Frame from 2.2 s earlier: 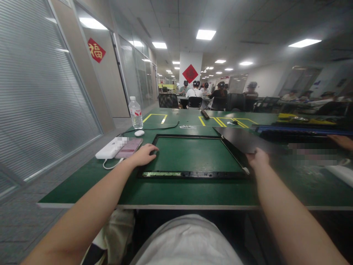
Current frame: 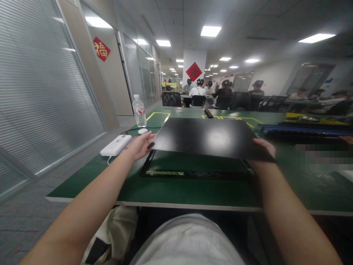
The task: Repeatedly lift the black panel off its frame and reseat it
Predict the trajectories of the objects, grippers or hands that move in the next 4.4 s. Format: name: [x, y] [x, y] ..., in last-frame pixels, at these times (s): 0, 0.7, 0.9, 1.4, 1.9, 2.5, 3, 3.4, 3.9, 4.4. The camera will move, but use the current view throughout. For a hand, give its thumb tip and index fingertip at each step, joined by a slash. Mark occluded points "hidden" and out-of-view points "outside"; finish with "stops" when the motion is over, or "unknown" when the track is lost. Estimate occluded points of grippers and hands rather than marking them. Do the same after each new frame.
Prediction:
flat black panel: [207, 137] [190, 140] [189, 140] [190, 143] [192, 146] [192, 147] stops
left hand: [153, 134]/[157, 136] [151, 136]/[152, 132] [151, 136]/[151, 132] [155, 139]/[154, 136] [160, 144]/[158, 141] [162, 146]/[159, 144] [164, 148]/[161, 145] stops

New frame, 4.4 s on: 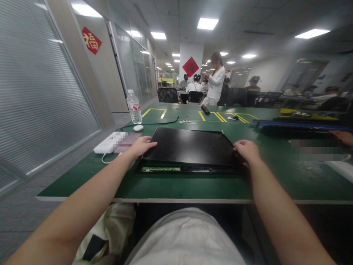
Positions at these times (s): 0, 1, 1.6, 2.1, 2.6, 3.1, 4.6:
left hand: [160, 145]/[157, 141] [157, 140]/[156, 139] [156, 145]/[155, 143] [156, 147]/[155, 146] [155, 148]/[154, 147] [155, 147]/[154, 148] [157, 161]/[162, 146]

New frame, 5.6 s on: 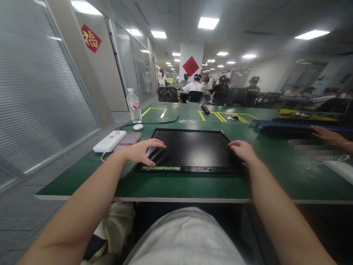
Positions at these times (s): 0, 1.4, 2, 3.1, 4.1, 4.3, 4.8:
left hand: [154, 165]/[166, 149] [148, 148]/[154, 145] [147, 147]/[154, 144] [152, 144]/[155, 131] [157, 143]/[157, 138] stops
right hand: [232, 148]/[228, 146] [236, 154]/[229, 149] [237, 153]/[230, 149] [235, 152]/[230, 149] [235, 153]/[230, 149] [235, 153]/[230, 149] [233, 151]/[229, 149]

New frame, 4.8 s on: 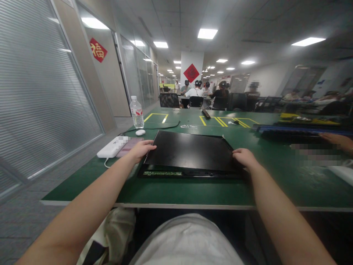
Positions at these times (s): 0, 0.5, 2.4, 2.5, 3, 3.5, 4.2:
flat black panel: [191, 150] [190, 147] [247, 140] [250, 140] [253, 146] [246, 141] [246, 140]
left hand: [159, 148]/[158, 143] [159, 144]/[160, 136] [155, 155]/[161, 149] [154, 155]/[162, 149] [155, 157]/[163, 152] stops
right hand: [234, 156]/[231, 154] [234, 156]/[231, 154] [262, 142]/[268, 142] [264, 143]/[271, 143] [263, 145]/[271, 146] [254, 147]/[258, 145] [250, 147]/[249, 144]

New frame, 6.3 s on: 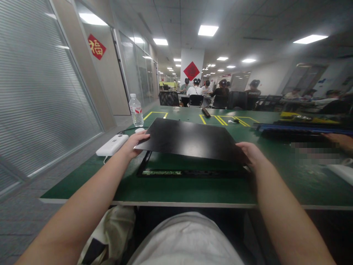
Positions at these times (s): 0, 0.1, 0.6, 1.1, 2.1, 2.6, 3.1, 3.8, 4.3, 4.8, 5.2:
flat black panel: [190, 138] [189, 138] [189, 141] [189, 145] stops
left hand: [150, 137]/[154, 131] [150, 137]/[152, 131] [155, 141]/[155, 136] [158, 144]/[156, 142] [158, 147]/[157, 144] [159, 149]/[157, 146] [158, 150]/[157, 145] [159, 151]/[159, 143] [158, 150]/[157, 143] [158, 150]/[157, 143] [160, 145]/[156, 142]

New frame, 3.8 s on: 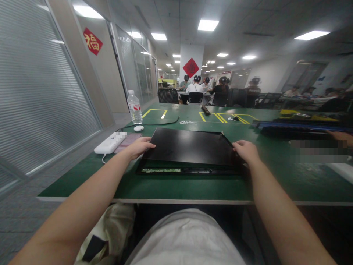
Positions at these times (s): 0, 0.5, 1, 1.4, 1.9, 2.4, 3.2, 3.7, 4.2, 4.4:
left hand: [158, 148]/[158, 141] [157, 148]/[156, 141] [157, 148]/[156, 140] [159, 143]/[156, 139] [158, 145]/[154, 141] [158, 150]/[155, 146] [157, 151]/[153, 150] [157, 152]/[156, 144] [159, 163]/[164, 148] [156, 167]/[165, 149]

